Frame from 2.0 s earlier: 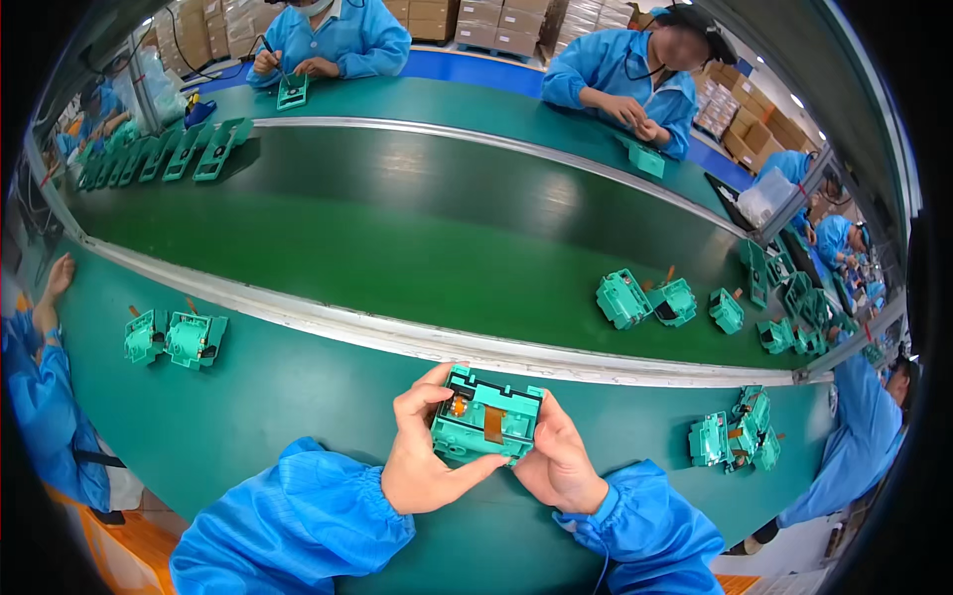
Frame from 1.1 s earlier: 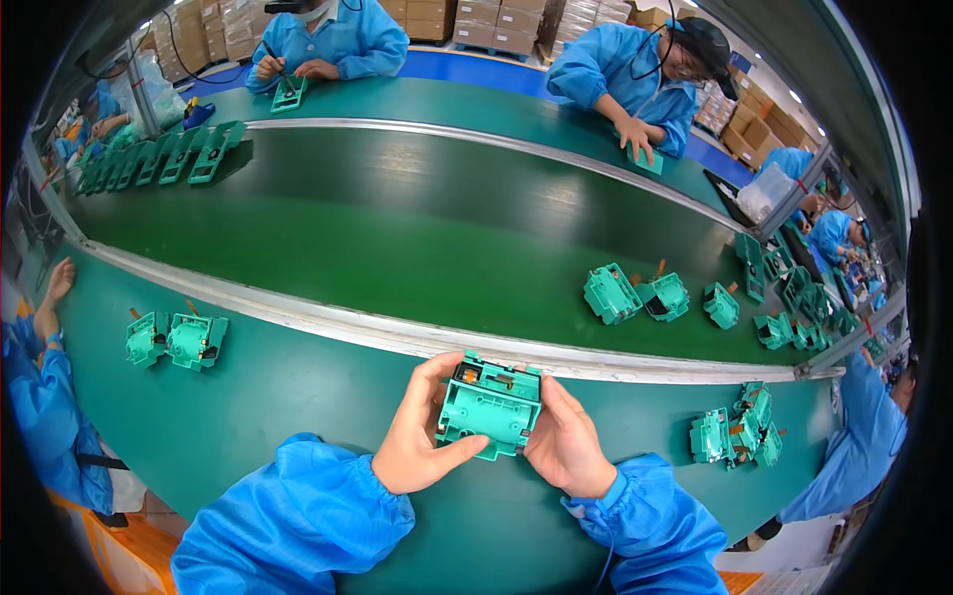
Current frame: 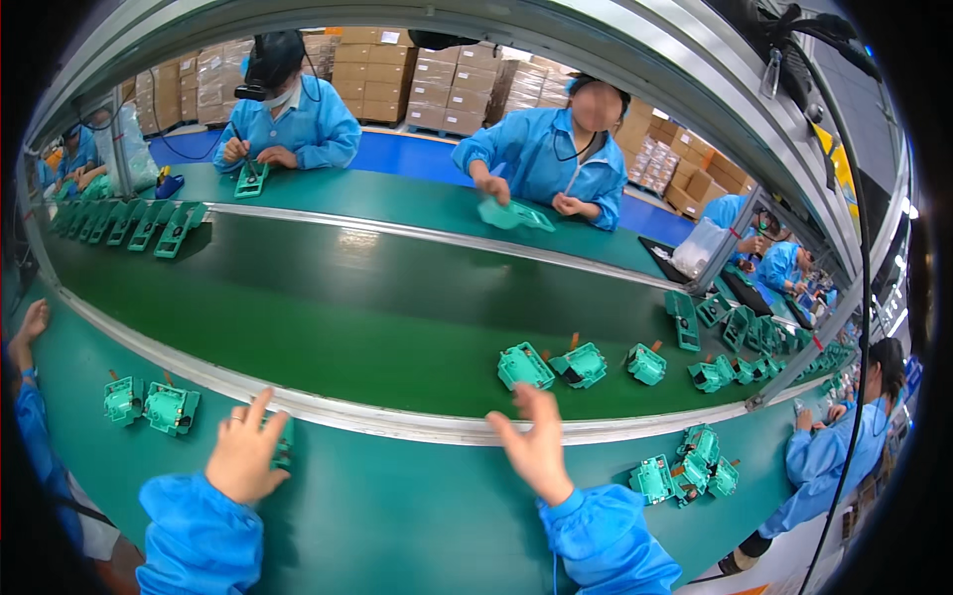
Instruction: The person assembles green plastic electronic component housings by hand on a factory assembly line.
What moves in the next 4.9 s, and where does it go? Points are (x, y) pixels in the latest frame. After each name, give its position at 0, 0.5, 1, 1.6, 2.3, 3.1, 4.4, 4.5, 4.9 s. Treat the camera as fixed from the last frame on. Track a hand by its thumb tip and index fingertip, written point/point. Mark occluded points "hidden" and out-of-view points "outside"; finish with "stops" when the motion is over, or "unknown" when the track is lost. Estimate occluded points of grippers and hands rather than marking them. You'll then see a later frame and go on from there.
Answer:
green plastic housing with ribbon cable: (277, 442) (141, 423) stops
green plastic housing with ribbon cable: (524, 367) (511, 363) (431, 463) (433, 459) (436, 466) (423, 467) (172, 437) stops
green plastic housing with ribbon cable: (581, 364) (581, 364) (581, 364) (581, 364) (581, 364) (581, 364) (581, 364) (535, 364) (453, 421)
left hand: (284, 478)/(285, 420) (247, 455)/(236, 384) (423, 502)/(406, 422) (423, 499)/(406, 423) (423, 505)/(404, 422) (415, 481)/(414, 439) (200, 439)/(175, 378) (211, 434)/(187, 366) (448, 482)/(413, 418)
right hand: (491, 420)/(521, 382) (508, 388)/(546, 351) (462, 494)/(459, 439) (470, 469)/(463, 432) (469, 483)/(452, 453) (465, 490)/(455, 457) (522, 388)/(557, 350) (530, 383)/(574, 342) (453, 453)/(502, 387)

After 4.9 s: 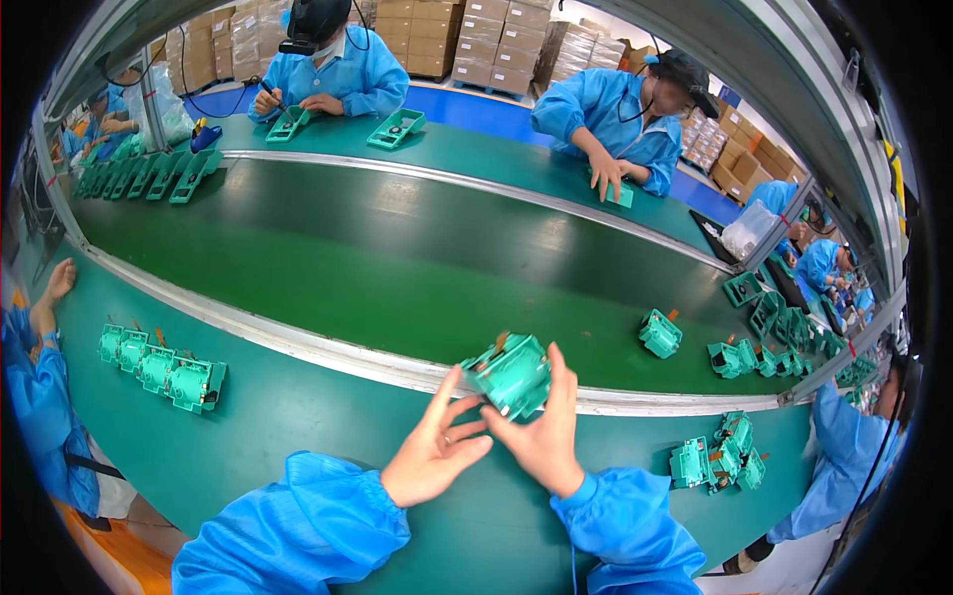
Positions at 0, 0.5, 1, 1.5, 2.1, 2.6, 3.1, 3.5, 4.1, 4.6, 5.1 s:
green plastic housing with ribbon cable: (509, 376) (482, 404) (491, 412) (483, 409) (470, 412) (271, 402) (238, 394) stops
green plastic housing with ribbon cable: (660, 333) (660, 333) (660, 333) (660, 333) (660, 333) (660, 333) (627, 325) (518, 408) (511, 397) (503, 396) (487, 397)
left hand: (486, 445)/(455, 371) (456, 443)/(441, 366) (460, 455)/(449, 373) (459, 445)/(442, 370) (475, 466)/(428, 371) (277, 422)/(246, 375) (388, 422)/(374, 369) (469, 433)/(464, 369) (458, 434)/(461, 376) (488, 446)/(465, 389) (490, 447)/(463, 403)
right hand: (494, 413)/(555, 345) (509, 445)/(519, 398) (531, 421)/(512, 392) (514, 438)/(504, 408) (494, 457)/(492, 428) (515, 412)/(521, 382) (609, 352)/(642, 323) (512, 443)/(527, 386) (523, 424)/(525, 379) (512, 435)/(519, 420) (509, 449)/(509, 450)

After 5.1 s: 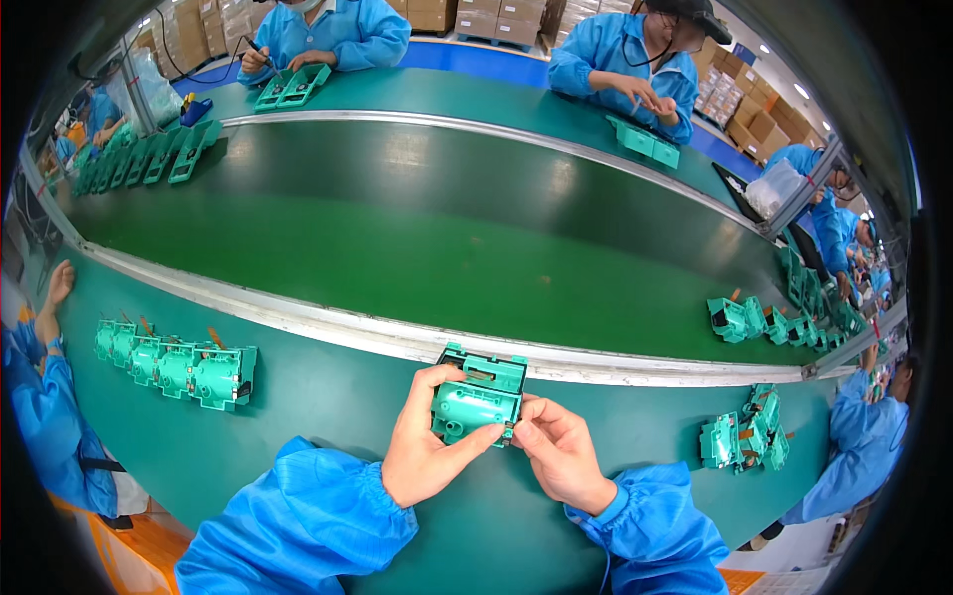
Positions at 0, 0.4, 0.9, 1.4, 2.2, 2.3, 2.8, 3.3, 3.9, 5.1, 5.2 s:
green plastic housing with ribbon cable: (478, 396) (477, 399) (472, 409) (480, 412) (483, 423) (484, 422) (494, 419) (485, 420) (480, 418) (465, 485) (472, 484)
left hand: (496, 430)/(465, 378) (496, 433)/(463, 389) (489, 439)/(454, 399) (495, 441)/(457, 395) (493, 443)/(461, 399) (497, 443)/(464, 399) (500, 447)/(475, 397) (490, 429)/(466, 390) (487, 426)/(468, 386) (470, 538)/(454, 433) (474, 538)/(458, 434)
right hand: (518, 431)/(518, 432) (521, 428)/(521, 435) (511, 434)/(510, 439) (515, 435)/(528, 426) (510, 441)/(523, 427) (509, 441)/(525, 427) (527, 421)/(538, 425) (518, 431)/(525, 419) (522, 421)/(523, 411) (484, 523)/(478, 479) (486, 522)/(481, 480)

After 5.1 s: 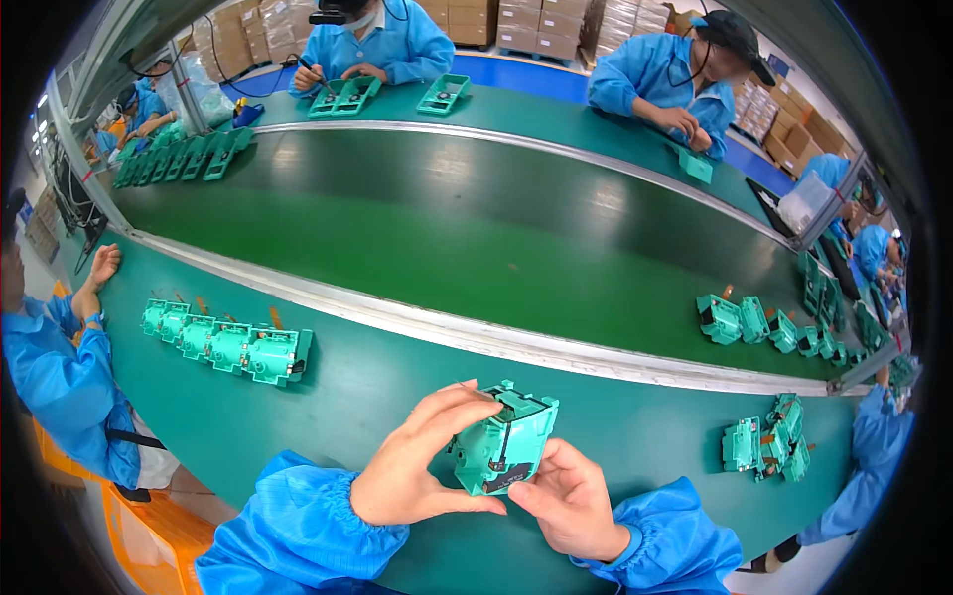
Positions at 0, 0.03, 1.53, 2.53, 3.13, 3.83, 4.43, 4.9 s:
green plastic housing with ribbon cable: (503, 439) (510, 438) (516, 432) (509, 422) (497, 426) (333, 363) (272, 357) (233, 351)
green plastic housing with ribbon cable: (719, 318) (719, 318) (719, 318) (719, 318) (719, 318) (719, 318) (719, 318) (688, 306)
left hand: (499, 510)/(494, 408) (502, 510)/(498, 409) (508, 489)/(503, 408) (482, 473)/(476, 376) (483, 458)/(479, 379) (390, 417)/(379, 351) (288, 394)/(303, 365) (422, 390)/(431, 355)
right hand: (513, 495)/(511, 452) (515, 494)/(514, 454) (516, 485)/(518, 456) (556, 434)/(519, 400) (546, 433)/(513, 405) (372, 371)/(397, 338) (504, 455)/(496, 428) (653, 315)/(704, 285)

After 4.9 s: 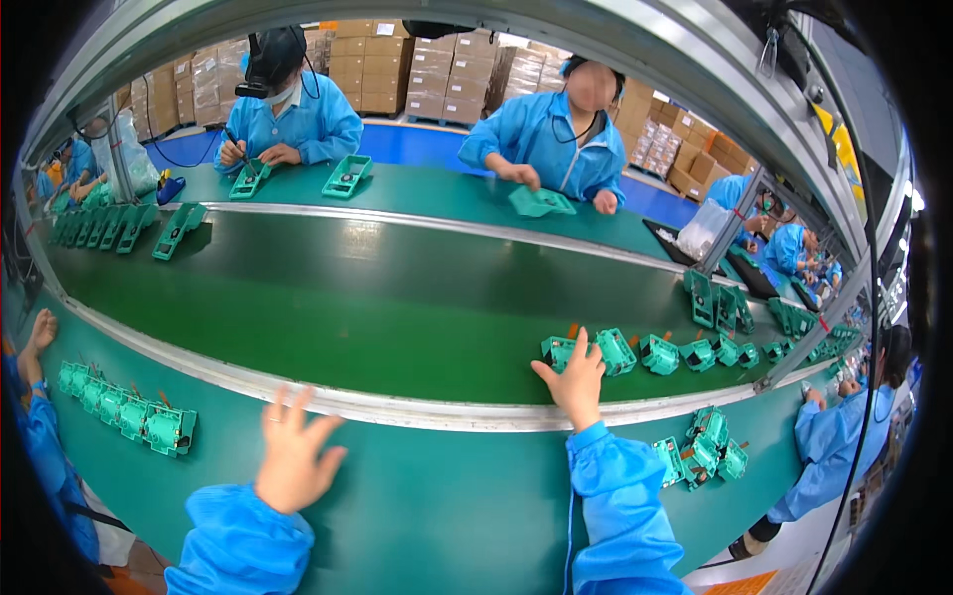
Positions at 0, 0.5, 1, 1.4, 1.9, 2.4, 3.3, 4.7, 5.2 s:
green plastic housing with ribbon cable: (564, 354) (413, 417) (395, 418) (407, 421) (405, 423) (394, 427) (390, 438) (391, 436) (385, 455)
left hand: (333, 455)/(335, 423) (412, 455)/(379, 396) (391, 444)/(369, 398) (406, 464)/(373, 391) (412, 470)/(378, 390) (415, 456)/(382, 405) (413, 466)/(381, 418) (397, 453)/(377, 411) (414, 496)/(400, 430)
right hand: (541, 366)/(587, 330) (424, 477)/(463, 407) (446, 462)/(449, 427) (455, 447)/(448, 408) (459, 445)/(453, 407) (435, 458)/(436, 421) (425, 459)/(435, 437) (428, 460)/(427, 437) (432, 459)/(430, 439)

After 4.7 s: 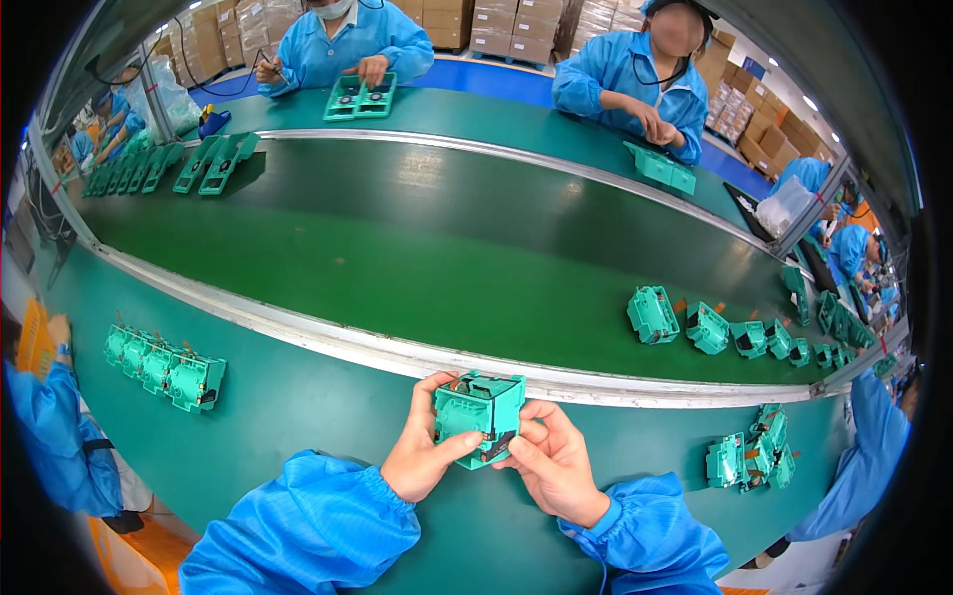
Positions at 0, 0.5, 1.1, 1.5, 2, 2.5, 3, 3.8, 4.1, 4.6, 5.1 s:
green plastic housing with ribbon cable: (479, 418) (471, 440) (236, 402) stops
green plastic housing with ribbon cable: (652, 314) (652, 314) (652, 314) (649, 315) (524, 435) (526, 418) (513, 432) (505, 422) (498, 422) (504, 424) (495, 420)
left hand: (480, 435)/(455, 376) (492, 485)/(490, 410) (237, 439)/(247, 383) (478, 463)/(486, 411) (479, 449)/(479, 373) (476, 448)/(474, 372) (511, 462)/(477, 387) (496, 441)/(468, 376) (498, 444)/(461, 368) (510, 474)/(467, 372) (508, 471)/(461, 367)
right hand: (516, 445)/(517, 415) (520, 443)/(519, 418) (532, 407)/(550, 372) (616, 330)/(672, 297) (522, 469)/(554, 379) (554, 432)/(543, 381) (527, 453)/(522, 405) (541, 434)/(515, 403) (539, 434)/(514, 401) (551, 427)/(522, 400) (524, 466)/(525, 420)

